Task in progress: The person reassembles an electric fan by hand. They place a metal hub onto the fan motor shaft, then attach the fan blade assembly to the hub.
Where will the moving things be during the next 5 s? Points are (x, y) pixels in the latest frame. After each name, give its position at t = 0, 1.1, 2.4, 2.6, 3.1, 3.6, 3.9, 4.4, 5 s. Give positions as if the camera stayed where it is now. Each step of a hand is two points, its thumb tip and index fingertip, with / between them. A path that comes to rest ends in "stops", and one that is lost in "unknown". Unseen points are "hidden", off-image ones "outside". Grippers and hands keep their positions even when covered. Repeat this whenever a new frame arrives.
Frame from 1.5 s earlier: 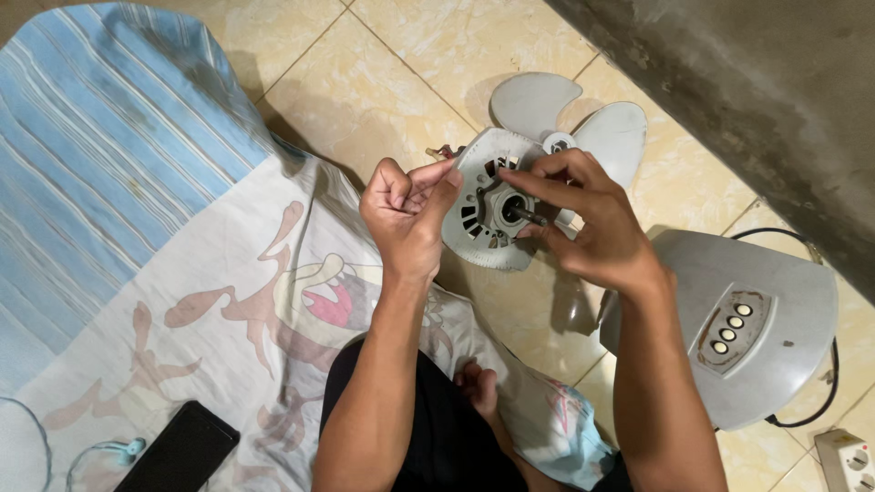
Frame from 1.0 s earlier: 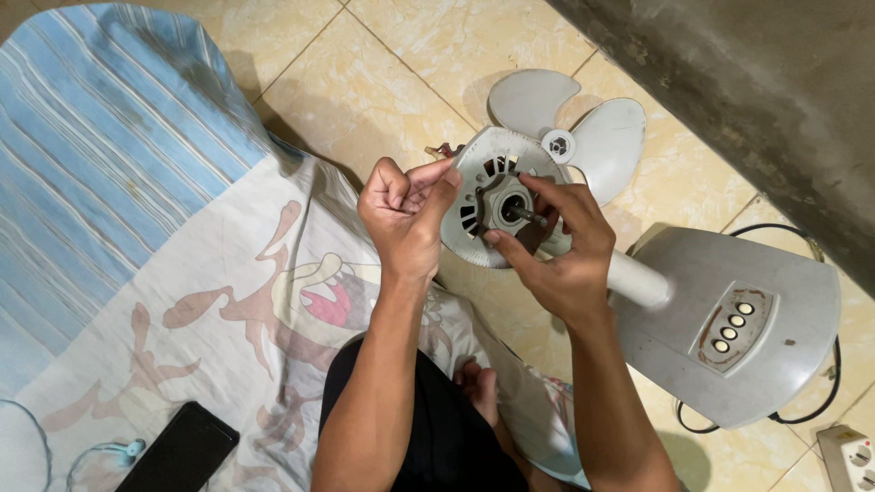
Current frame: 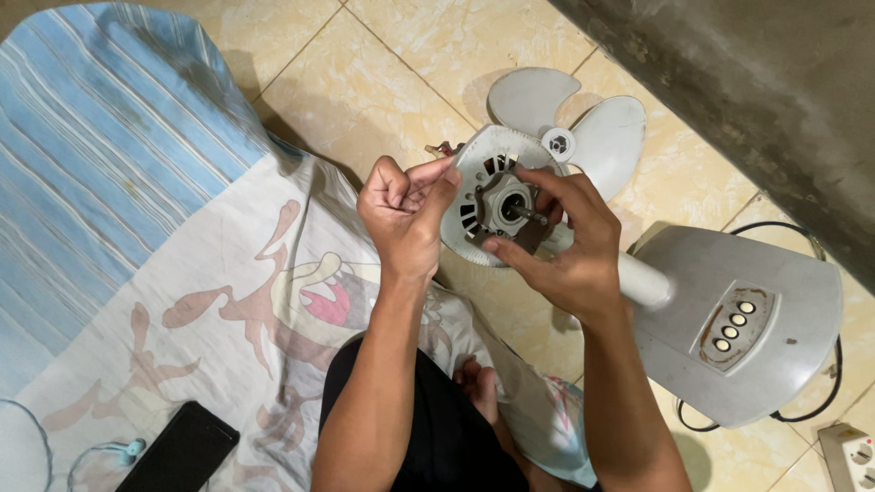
right hand: (486, 244)/(520, 172) (490, 241)/(526, 172) (510, 245)/(515, 180) (542, 235)/(502, 185) (494, 247)/(535, 174) (512, 244)/(515, 177) (513, 250)/(520, 166) (487, 236)/(535, 180) (505, 250)/(521, 169)

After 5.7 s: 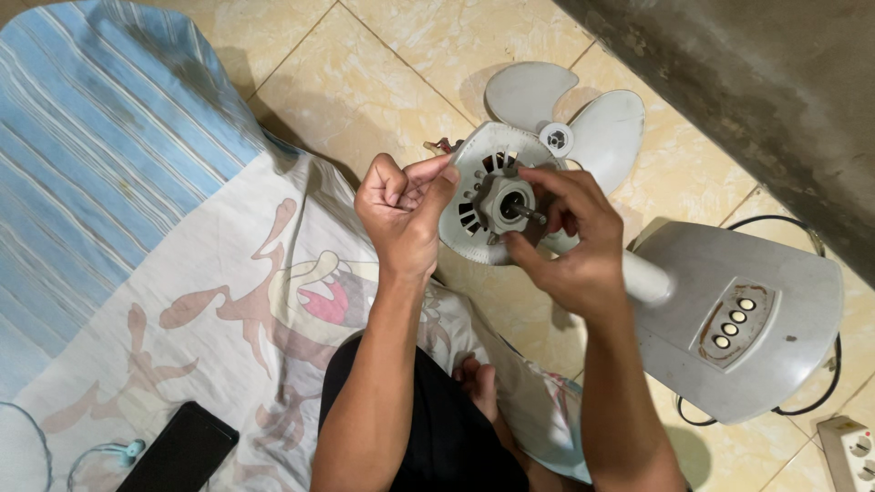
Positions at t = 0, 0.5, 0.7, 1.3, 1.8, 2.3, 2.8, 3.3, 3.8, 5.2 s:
grey table fan body: (651, 280) (657, 282) (652, 280) (644, 283) (672, 283) (647, 279) stops
right hand: (511, 240)/(525, 175) (535, 230)/(501, 172) (516, 247)/(537, 163) (485, 236)/(529, 186) (536, 238)/(505, 186) (493, 240)/(538, 174) (482, 233)/(531, 178) (514, 239)/(505, 177) (488, 238)/(544, 183) (490, 236)/(533, 179)

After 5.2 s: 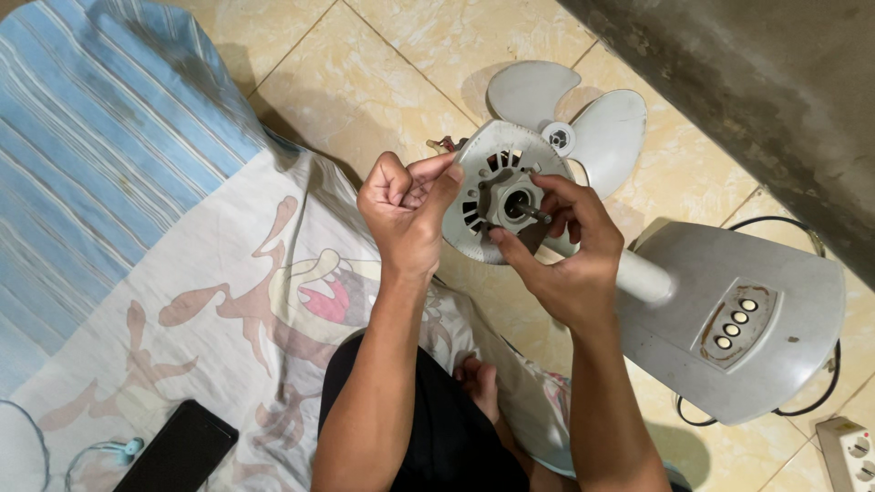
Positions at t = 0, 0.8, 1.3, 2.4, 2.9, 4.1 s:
right hand: (494, 235)/(539, 179) (509, 249)/(539, 153) (511, 240)/(526, 176) (506, 239)/(523, 174) (505, 256)/(563, 161) (510, 238)/(562, 168)

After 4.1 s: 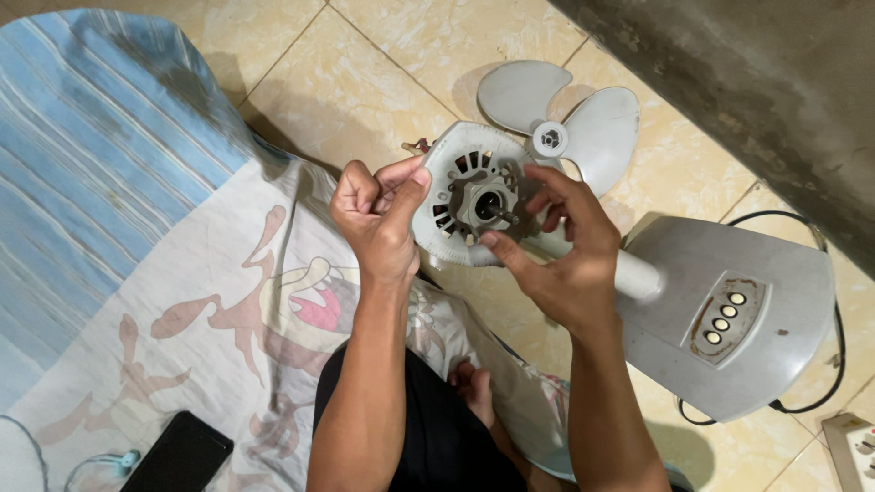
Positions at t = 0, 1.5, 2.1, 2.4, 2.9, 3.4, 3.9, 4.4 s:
right hand: (482, 239)/(528, 167) (486, 242)/(497, 176) (469, 248)/(511, 164) (467, 240)/(503, 176) (502, 234)/(483, 170) (474, 243)/(496, 176) (470, 255)/(508, 155) (479, 245)/(496, 173)

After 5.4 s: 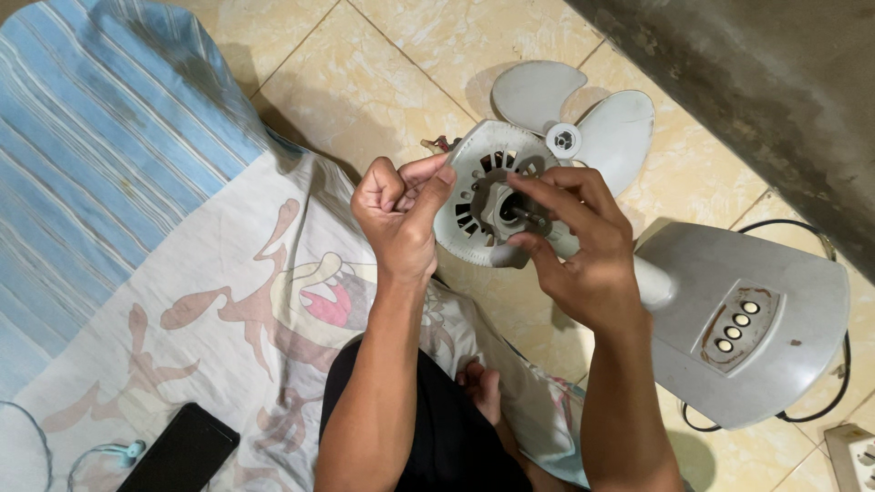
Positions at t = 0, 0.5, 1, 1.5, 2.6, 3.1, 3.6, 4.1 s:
right hand: (511, 241)/(517, 180) (498, 253)/(540, 163) (507, 240)/(519, 178) (496, 259)/(534, 167) (492, 245)/(542, 167) (517, 246)/(509, 184) (489, 244)/(536, 172) (526, 235)/(512, 175)

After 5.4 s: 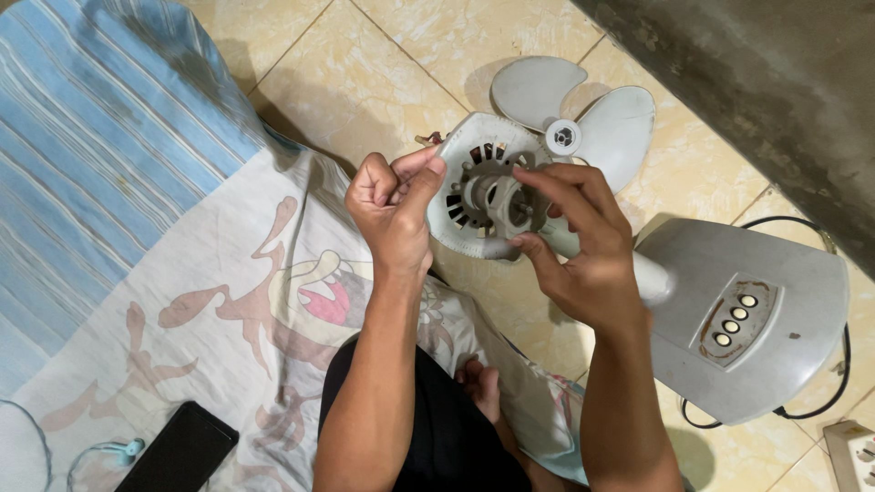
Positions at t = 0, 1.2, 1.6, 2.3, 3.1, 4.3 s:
grey table fan body: (654, 279) (651, 276) (649, 275) (652, 278) (676, 273) (645, 250)
grey star-shaped plastic hub nut: (517, 208) (514, 202) (531, 210) (503, 189) (589, 218) (582, 247)
left hand: (434, 165)/(391, 195) (428, 161)/(390, 195) (429, 161)/(389, 197) (429, 164)/(391, 196) (412, 147)/(382, 184) (375, 144)/(356, 172)
right hand: (510, 239)/(523, 176) (540, 238)/(509, 146) (558, 252)/(533, 150) (488, 231)/(551, 141) (568, 245)/(604, 187) (568, 264)/(593, 231)

